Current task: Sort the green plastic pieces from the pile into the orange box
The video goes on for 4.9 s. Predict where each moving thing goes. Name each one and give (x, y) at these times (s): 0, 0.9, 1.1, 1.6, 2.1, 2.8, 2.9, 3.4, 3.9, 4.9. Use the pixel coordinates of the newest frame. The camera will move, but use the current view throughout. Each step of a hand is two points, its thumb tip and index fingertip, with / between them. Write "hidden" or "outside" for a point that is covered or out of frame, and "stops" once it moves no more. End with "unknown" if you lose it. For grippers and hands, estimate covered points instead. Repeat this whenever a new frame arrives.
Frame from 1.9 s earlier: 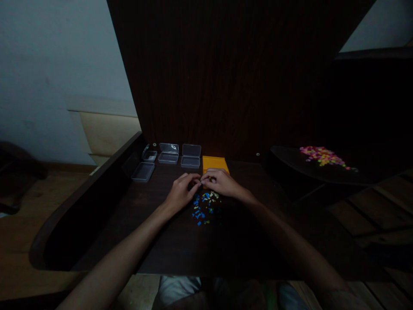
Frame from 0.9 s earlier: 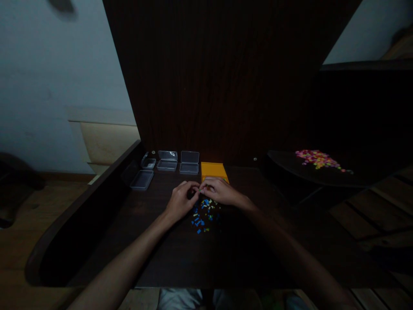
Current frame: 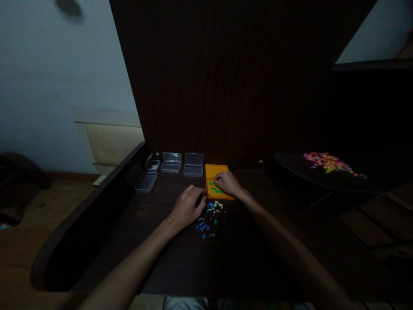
left hand: (204, 198)/(208, 196) (206, 200)/(211, 199) (206, 200)/(211, 199) (206, 200)/(210, 199) (206, 200)/(211, 200) (209, 208)/(212, 209) (211, 212)/(213, 214) (219, 225)/(223, 225) stops
right hand: (216, 181)/(214, 183) (219, 182)/(213, 182) (218, 183)/(212, 183) (217, 183)/(211, 183) (216, 186)/(210, 185) (233, 208)/(228, 210) (233, 218)/(230, 219) (229, 224)/(224, 223) stops

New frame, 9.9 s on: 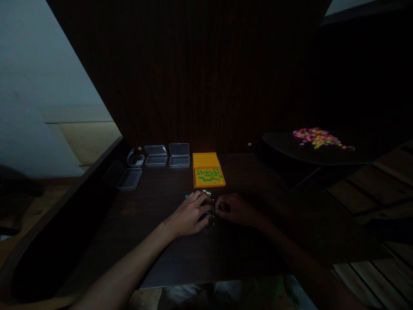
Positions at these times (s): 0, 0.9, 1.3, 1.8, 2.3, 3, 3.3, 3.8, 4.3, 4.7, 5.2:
left hand: (210, 217)/(213, 212) (209, 213)/(212, 213) (206, 214)/(210, 214) (206, 213)/(209, 214) (205, 213)/(207, 214) (192, 197)/(197, 198) (186, 193)/(192, 195) (189, 195)/(195, 197) (191, 196)/(196, 198) stops
right hand: (219, 213)/(217, 212) (216, 213)/(214, 214) (215, 214)/(213, 213) (213, 214)/(209, 212) (212, 214)/(208, 213) (212, 213)/(209, 212) (212, 213)/(208, 212) (212, 212)/(208, 213) (213, 209)/(209, 214) (213, 211)/(210, 213) (214, 211)/(210, 210)

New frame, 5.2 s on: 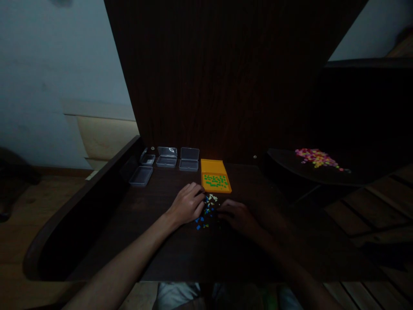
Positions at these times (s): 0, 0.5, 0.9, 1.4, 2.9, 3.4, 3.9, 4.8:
right hand: (220, 215)/(216, 213) (218, 214)/(216, 217) (218, 213)/(216, 217) (217, 213)/(217, 215) (208, 180)/(208, 181) (205, 182)/(206, 184) (207, 180)/(207, 182) (212, 181)/(209, 182)

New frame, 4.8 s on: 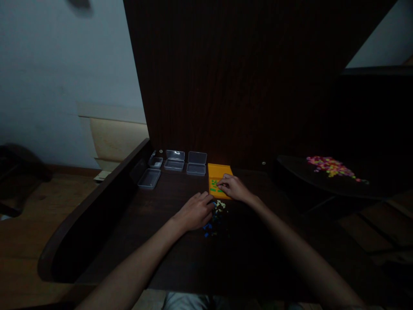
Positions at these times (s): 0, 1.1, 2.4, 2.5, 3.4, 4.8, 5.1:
right hand: (219, 187)/(216, 187) (217, 186)/(211, 186) (222, 186)/(215, 186) (221, 187)/(213, 185) (222, 187)/(214, 186) (218, 224)/(213, 222) (219, 223)/(214, 223)

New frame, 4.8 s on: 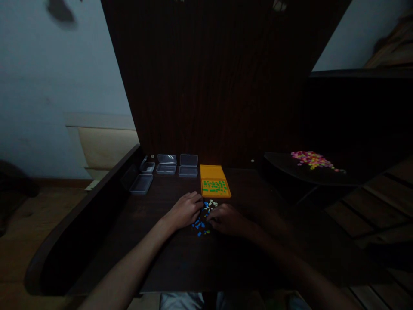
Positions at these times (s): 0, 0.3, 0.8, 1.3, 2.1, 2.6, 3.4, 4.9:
small green plastic piece: hidden hidden hidden hidden (215, 215) (215, 214) (215, 185) (211, 188)
left hand: (200, 210)/(201, 212) (203, 215)/(204, 218) (206, 217)/(211, 220) (210, 221)/(210, 221) (208, 218)/(208, 221) (209, 218)/(208, 220) (201, 206)/(206, 209) (202, 204)/(203, 207)
right hand: (211, 223)/(207, 222) (212, 222)/(208, 223) (217, 221)/(214, 223) (219, 222)/(215, 221) (218, 219)/(215, 219) (216, 221)/(215, 220) (216, 188)/(213, 189) (216, 190)/(209, 190)

